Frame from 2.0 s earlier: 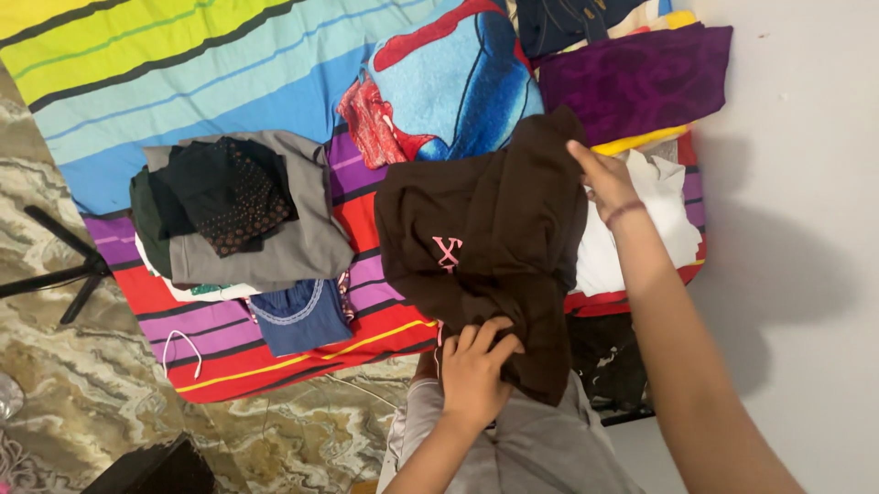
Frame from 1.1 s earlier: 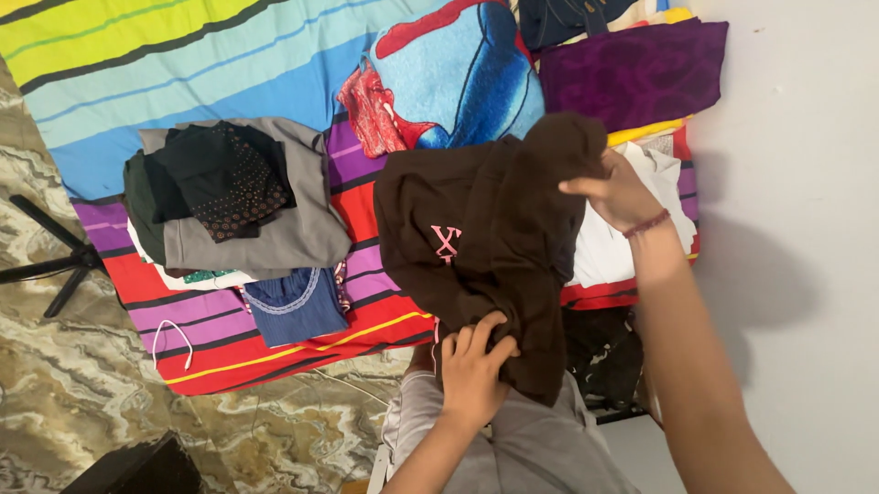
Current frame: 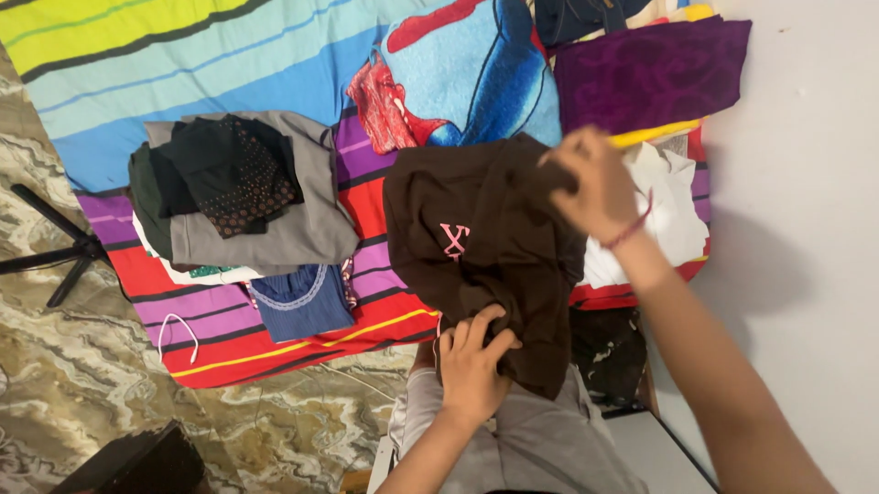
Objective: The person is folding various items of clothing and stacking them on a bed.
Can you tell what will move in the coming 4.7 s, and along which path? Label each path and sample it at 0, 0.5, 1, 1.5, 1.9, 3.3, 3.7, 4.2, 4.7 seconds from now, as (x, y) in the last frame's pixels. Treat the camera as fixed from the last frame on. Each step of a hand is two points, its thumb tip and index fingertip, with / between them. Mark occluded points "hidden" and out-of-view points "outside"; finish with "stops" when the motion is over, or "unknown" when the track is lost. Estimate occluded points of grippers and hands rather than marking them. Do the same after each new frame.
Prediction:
brown hoodie with pink letters: (488, 244) (490, 241) (487, 240) (487, 240) (488, 233) (484, 205) (488, 204) (488, 211) (487, 230)
left hand: (497, 368)/(514, 349) (497, 366)/(513, 348) (498, 370)/(513, 347) (496, 368)/(512, 347) (488, 359)/(512, 328) (429, 224)/(405, 210) (474, 254)/(427, 205) (466, 254)/(450, 239) (450, 263)/(442, 245)
right hand: (552, 180)/(543, 163) (510, 287)/(500, 257) (501, 280)/(510, 275) (520, 175)/(532, 157) (547, 250)/(509, 235) (534, 184)/(586, 161) (520, 195)/(593, 178) (516, 216)/(570, 176) (508, 233)/(543, 181)

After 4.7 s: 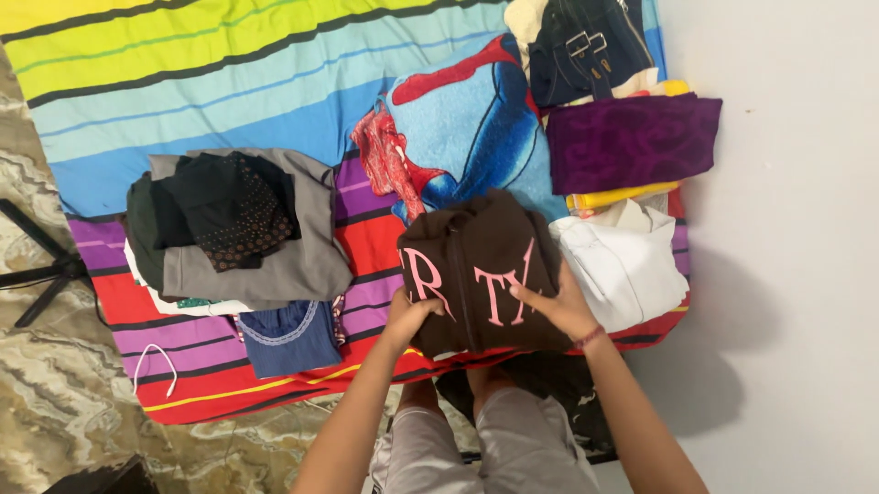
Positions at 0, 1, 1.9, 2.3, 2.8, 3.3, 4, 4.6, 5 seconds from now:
brown hoodie with pink letters: (481, 277) (484, 149) (479, 144) (478, 145) (486, 146) stops
blue top with lace neckline: (288, 338) (288, 338) (288, 338) (288, 338) (288, 338) (290, 332) (306, 324) (312, 352) (336, 342)
left hand: (443, 307)/(436, 289) (487, 217)/(462, 153) (480, 232)/(464, 178) (451, 288)/(429, 236) (351, 347)/(317, 305) (303, 388)/(280, 362) (299, 367)/(271, 369) (304, 363)/(312, 353) (322, 360)/(336, 345)
right hand: (502, 286)/(536, 236) (473, 170)/(477, 117) (467, 151)/(467, 106) (452, 189)/(454, 135) (339, 287)/(325, 257) (321, 323)/(336, 288) (324, 342)/(355, 328) (326, 371)/(333, 351) (375, 298)/(361, 293)

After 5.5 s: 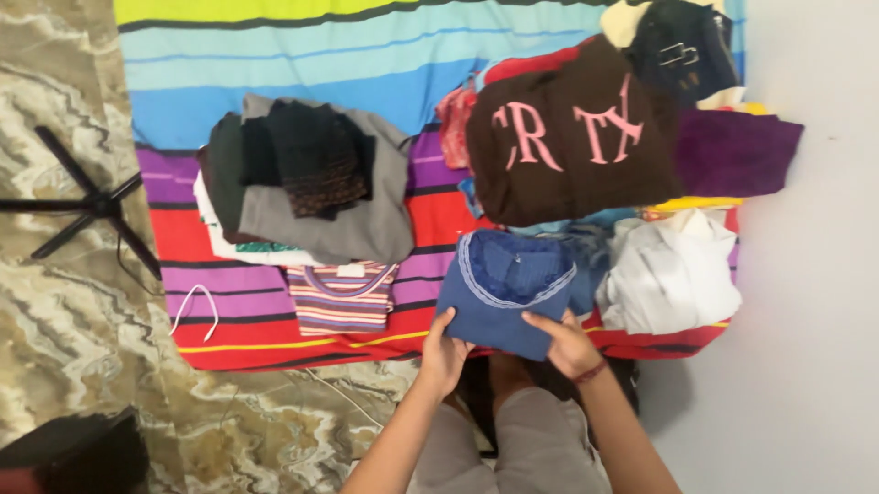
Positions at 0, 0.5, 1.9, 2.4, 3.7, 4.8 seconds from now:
blue top with lace neckline: (507, 292) (603, 302) (740, 38) (710, 39) (707, 47) (700, 47)
left hand: (454, 304)/(463, 296) (573, 315)/(551, 289) (641, 222)/(628, 206) (673, 226)/(668, 212) (663, 240)/(654, 223) (656, 239)/(642, 228)
right hand: (521, 312)/(525, 296) (633, 315)/(622, 299) (716, 82)/(718, 79) (673, 108)/(672, 53) (649, 122)/(653, 71) (657, 100)/(655, 68)

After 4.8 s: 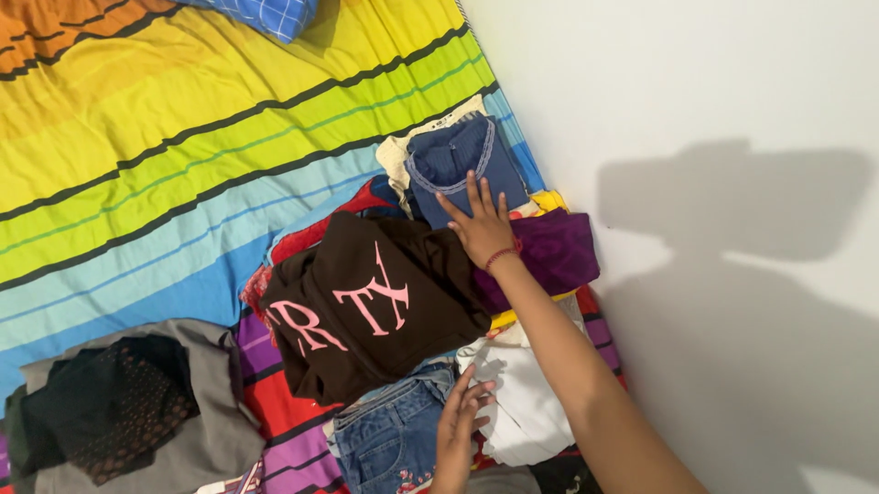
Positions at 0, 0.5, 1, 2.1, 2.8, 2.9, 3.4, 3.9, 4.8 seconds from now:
blue top with lace neckline: (463, 170) (470, 197) stops
pink and purple striped top: (231, 484) (231, 484) (231, 484) outside (405, 434) (392, 446) (392, 445) (384, 452) (402, 439)
left hand: (471, 392)/(470, 366) (449, 454)/(451, 418) outside/(329, 487) outside (378, 493)/(344, 470) outside/(341, 475) (362, 487)/(327, 463) (360, 486)/(342, 463) (357, 468)/(355, 447)
right hand: (451, 222)/(438, 194) (465, 347)/(449, 336) (303, 468)/(286, 457) outside/(285, 482) (445, 453)/(461, 400) (430, 458)/(431, 413) (350, 455)/(340, 440) (341, 484)/(335, 477) (442, 391)/(441, 379)

